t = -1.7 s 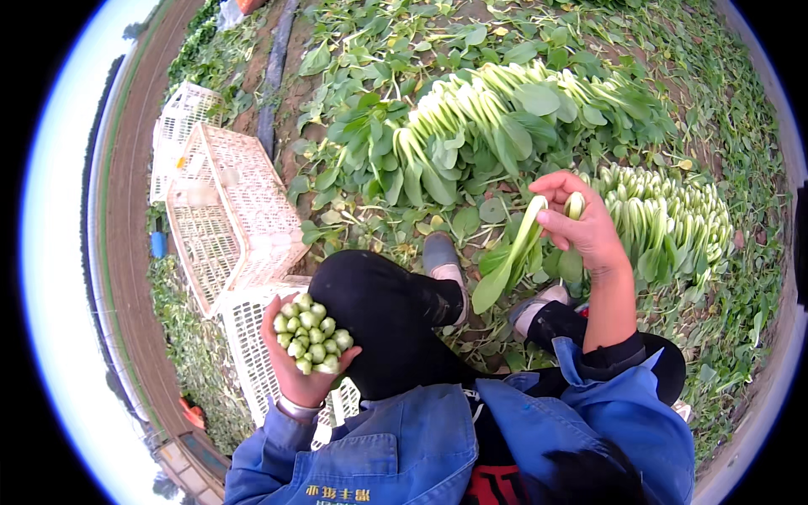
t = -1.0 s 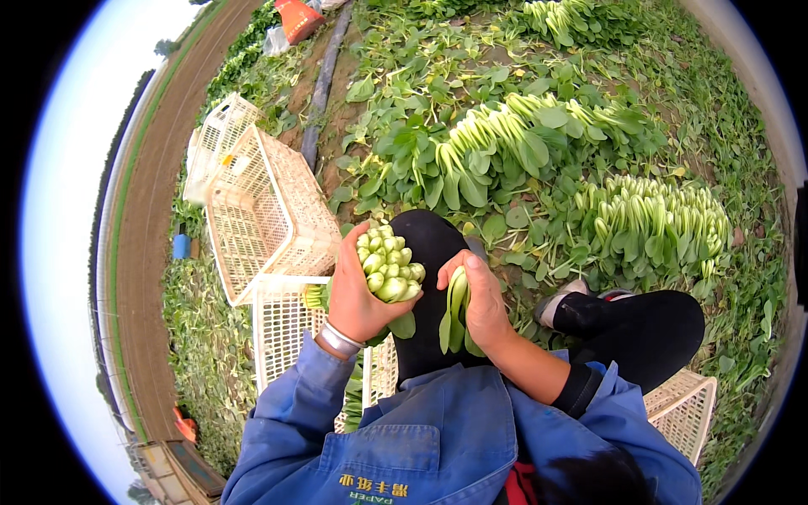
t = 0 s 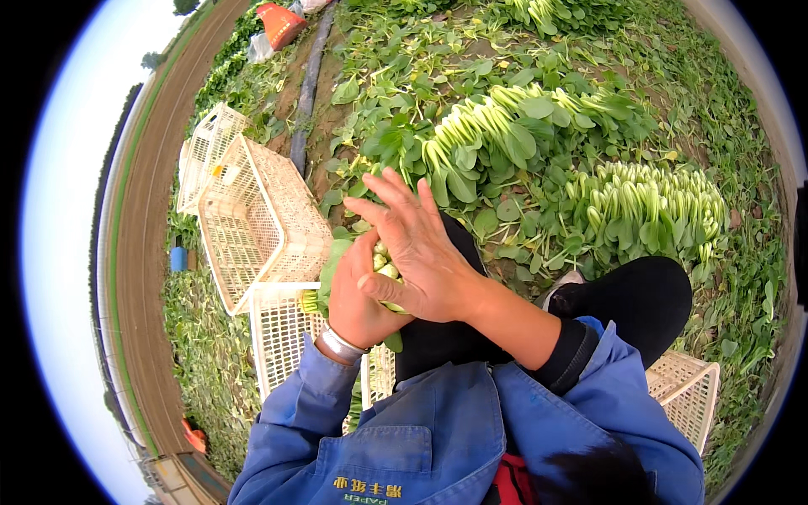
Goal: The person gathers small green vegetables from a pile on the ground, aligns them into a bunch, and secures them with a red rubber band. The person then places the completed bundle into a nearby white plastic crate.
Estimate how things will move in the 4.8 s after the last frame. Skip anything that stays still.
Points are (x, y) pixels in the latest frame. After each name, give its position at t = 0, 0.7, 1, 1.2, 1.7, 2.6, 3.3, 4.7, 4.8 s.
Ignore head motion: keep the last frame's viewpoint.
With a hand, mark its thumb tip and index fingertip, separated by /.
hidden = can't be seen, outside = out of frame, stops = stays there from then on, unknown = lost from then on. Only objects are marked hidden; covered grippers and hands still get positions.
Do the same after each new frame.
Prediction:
bunch of bok choy: (383, 268) (360, 276) (375, 276) (430, 267) (447, 284) (428, 287) (443, 292) (322, 315) (342, 295)
red rubber band: hidden hidden (628, 310) (654, 213) (449, 227) (434, 299) (431, 315) (306, 319) (324, 296)
left hand: (412, 291)/(379, 229) (395, 294)/(356, 215) (414, 291)/(370, 209) (442, 292)/(399, 200) (468, 306)/(423, 215) (456, 314)/(418, 216) (425, 284)/(424, 216) (325, 319)/(319, 336) (324, 320)/(313, 331)
right hand: (353, 298)/(355, 206) (619, 309)/(624, 307) (631, 305)/(633, 305) (640, 232)/(641, 217) (458, 226)/(461, 216) (455, 348)/(458, 343) (452, 232)/(444, 223) (626, 228)/(623, 231) (618, 242)/(614, 244)

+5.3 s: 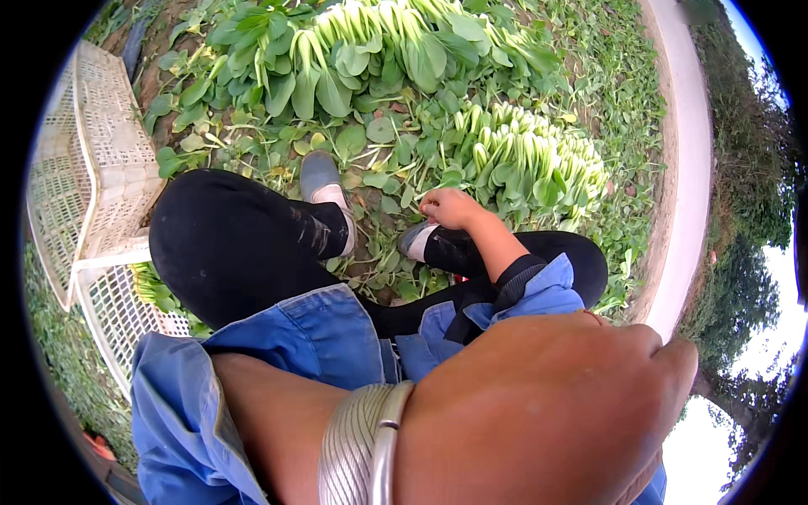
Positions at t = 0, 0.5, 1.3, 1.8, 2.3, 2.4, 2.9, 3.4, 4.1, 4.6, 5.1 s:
bunch of bok choy: hidden hidden (436, 180) (459, 163) (436, 172) (438, 172) (448, 168) (453, 194) (431, 178) stops
left hand: (569, 475)/(614, 421) (486, 209)/(484, 177) (468, 184)/(444, 170) (481, 164)/(458, 135) (455, 180)/(457, 161) (463, 177)/(454, 158) (472, 173)/(459, 147) (471, 203)/(466, 182) (453, 179)/(442, 159) (456, 170)/(441, 159) (452, 177)/(436, 159)
right hand: (425, 208)/(424, 210) (477, 163)/(485, 148) (467, 127)/(477, 116) (469, 160)/(467, 150) (463, 121)/(470, 111) (466, 120)/(472, 109) (475, 149)/(481, 145) (450, 143)/(451, 150) (433, 171)/(433, 162) (457, 173)/(452, 169) (456, 128)/(462, 121)

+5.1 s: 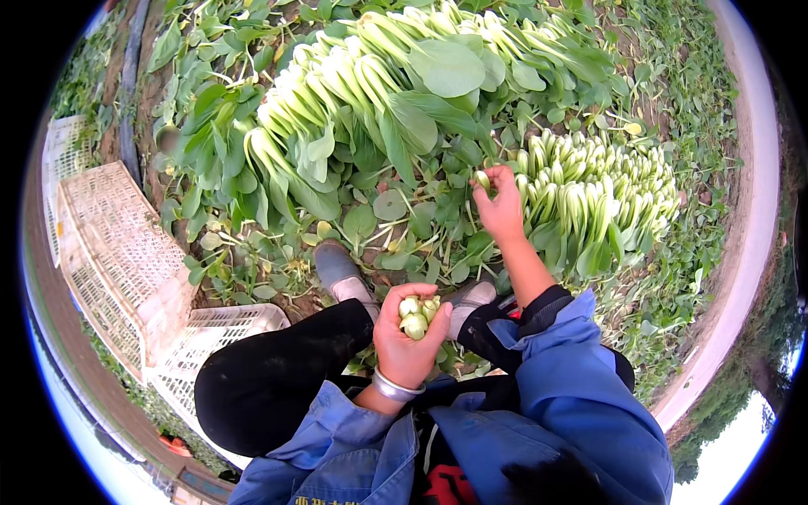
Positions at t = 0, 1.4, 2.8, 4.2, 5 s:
bunch of bok choy: (417, 316) (427, 424) (458, 374) (467, 451) (367, 474)
handful of bok choy: hidden hidden (616, 186) (557, 445) outside
left hand: (447, 310)/(427, 289) (453, 430)/(461, 393) (480, 395)/(482, 368) (501, 455)/(521, 432) (420, 479)/(396, 465)
right hand: (472, 191)/(480, 179) (519, 412)/(505, 395) (610, 187)/(615, 178) (524, 458)/(556, 428) outside

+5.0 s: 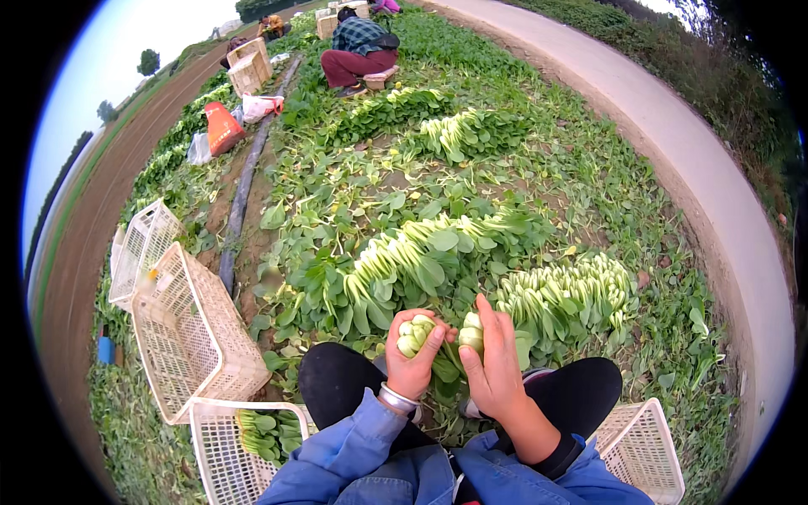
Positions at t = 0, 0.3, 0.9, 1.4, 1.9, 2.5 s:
bunch of bok choy: (415, 336) (428, 338) (434, 305) (446, 320) (449, 324) (443, 355)
handful of bok choy: (471, 333) (446, 347) hidden hidden hidden hidden
handful of bok choy: hidden hidden (536, 298) (543, 292) (529, 300) (496, 322)
left hand: (442, 333)/(430, 317) (409, 353)/(430, 315) (454, 326)/(447, 295) (466, 337)/(458, 310) (468, 342)/(464, 312) (457, 384)/(472, 342)
right hand: (459, 352)/(478, 304) (428, 364)/(449, 317) (526, 301)/(536, 293) (532, 294)/(546, 290) (521, 307)/(527, 294) (484, 332)/(481, 316)

